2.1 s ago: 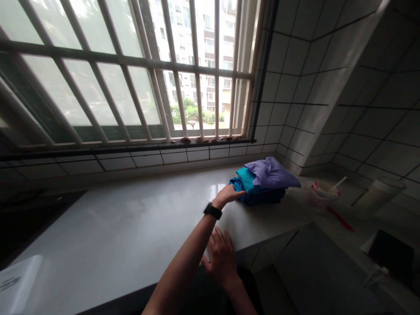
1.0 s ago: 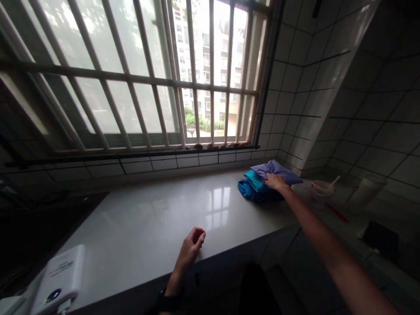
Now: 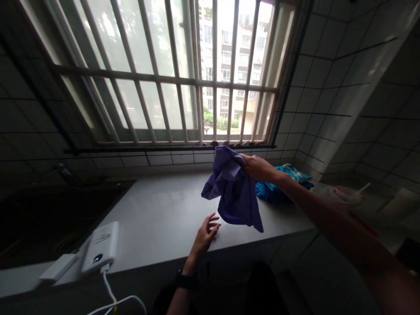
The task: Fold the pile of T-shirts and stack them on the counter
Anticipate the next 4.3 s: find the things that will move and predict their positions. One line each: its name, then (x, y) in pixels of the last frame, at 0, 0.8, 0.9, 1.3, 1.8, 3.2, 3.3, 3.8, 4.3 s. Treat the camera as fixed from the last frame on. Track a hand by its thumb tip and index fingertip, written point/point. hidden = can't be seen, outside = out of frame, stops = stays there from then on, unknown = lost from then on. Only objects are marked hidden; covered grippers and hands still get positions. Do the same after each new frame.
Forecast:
purple T-shirt: (233, 188) (224, 214) (224, 216) (227, 217) (227, 220) (233, 270) (232, 270) (223, 252) (220, 251)
left hand: (219, 224)/(216, 214) (217, 223)/(215, 213) (219, 224)/(215, 214) (216, 223)/(214, 220) (216, 222)/(216, 221) (212, 242)/(210, 237) (203, 246)/(205, 243) (184, 240)/(190, 242) (187, 231)/(187, 241)
right hand: (235, 161)/(234, 163) (229, 216)/(226, 211) (228, 220)/(226, 218) (242, 195)/(242, 198) (233, 208)/(234, 197) (245, 248)/(244, 248) (249, 236)/(247, 239) (256, 218)/(249, 213) (257, 212)/(252, 214)

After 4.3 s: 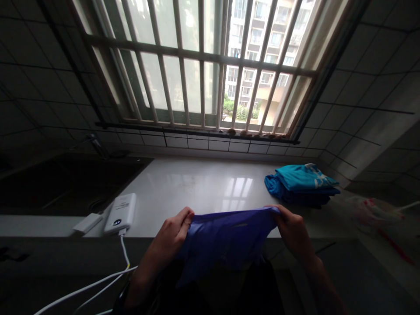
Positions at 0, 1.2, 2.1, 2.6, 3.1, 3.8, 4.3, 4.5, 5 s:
purple T-shirt: (226, 240) (226, 243) (222, 222) (222, 217) stops
left hand: (196, 214)/(195, 224) (212, 210)/(205, 220) (204, 202)/(203, 193) (208, 192)/(205, 184) (207, 190)/(204, 182) (211, 193)/(209, 184) (207, 191)/(208, 184) (205, 189)/(208, 184) (202, 205)/(202, 195)

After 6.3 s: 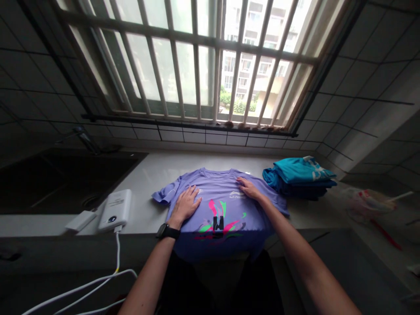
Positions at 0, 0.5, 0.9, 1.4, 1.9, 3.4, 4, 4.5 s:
left hand: (200, 198)/(199, 190) (200, 198)/(200, 190) (199, 198)/(200, 190) (200, 198)/(200, 190) (201, 199)/(200, 190) (174, 192)/(172, 190) (156, 185)/(153, 183) (154, 178)/(150, 173)
right hand: (241, 187)/(235, 180) (281, 199)/(287, 202) (278, 192)/(280, 198) (256, 188)/(249, 183) (231, 211)/(228, 200) (224, 197)/(224, 188) stops

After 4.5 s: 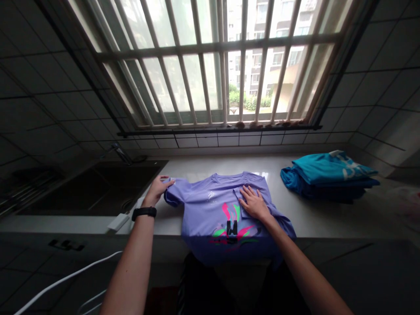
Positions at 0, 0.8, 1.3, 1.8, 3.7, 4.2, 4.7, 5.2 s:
purple T-shirt: (231, 215) (233, 211) (232, 212) (232, 213) (229, 212) (233, 205) (231, 212) (229, 212)
left hand: (173, 183)/(169, 179) (220, 197)/(220, 188) (172, 207)/(173, 206) (172, 202)/(167, 195) unknown
right hand: (239, 199)/(238, 190) (242, 194)/(242, 186) (242, 194)/(241, 186) (242, 194)/(241, 186) (248, 172)/(252, 171) (268, 187)/(271, 185) (289, 232)/(279, 227) (268, 214)/(271, 202)

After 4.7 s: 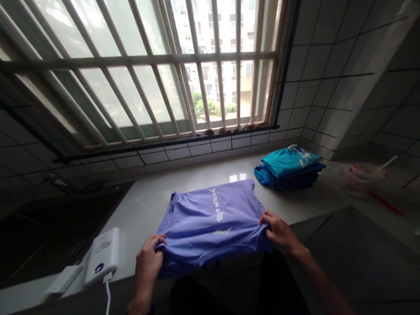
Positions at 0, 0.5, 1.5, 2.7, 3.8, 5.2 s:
purple T-shirt: (213, 224) (213, 223) (210, 219) (221, 212) (222, 209) (219, 218)
left hand: (155, 253)/(163, 247) (187, 225)/(186, 213) (183, 218)/(178, 209) (200, 237)/(204, 234) (195, 256)/(209, 243) (213, 241)/(208, 231)
right hand: (271, 228)/(261, 225) (250, 215)/(251, 202) (234, 218)/(234, 205) (258, 204)/(255, 205) (253, 244)/(240, 230) (237, 199)/(228, 194)

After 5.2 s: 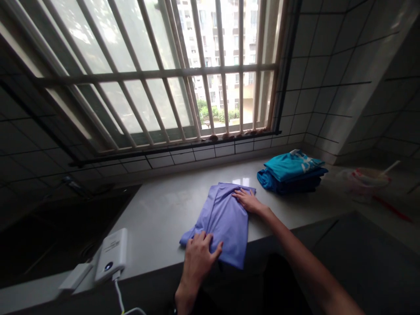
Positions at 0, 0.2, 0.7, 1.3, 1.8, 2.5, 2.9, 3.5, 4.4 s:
purple T-shirt: (223, 220) (224, 220) (225, 227) (230, 213) (230, 215) (178, 205) (166, 205) stops
left hand: (217, 243)/(212, 234) (206, 258)/(212, 236) (188, 251)/(203, 235) (216, 216)/(216, 207) (215, 218)/(213, 207) (196, 207)/(194, 199) (187, 205)/(185, 197) (213, 216)/(212, 217) (223, 231)/(221, 232)
right hand: (241, 202)/(232, 198) (248, 223)/(233, 216) (248, 243)/(239, 243) (248, 206)/(248, 197) (246, 206)/(244, 200) (248, 206)/(245, 203) (248, 207)/(244, 204) (247, 207)/(242, 206) (275, 172)/(276, 168)

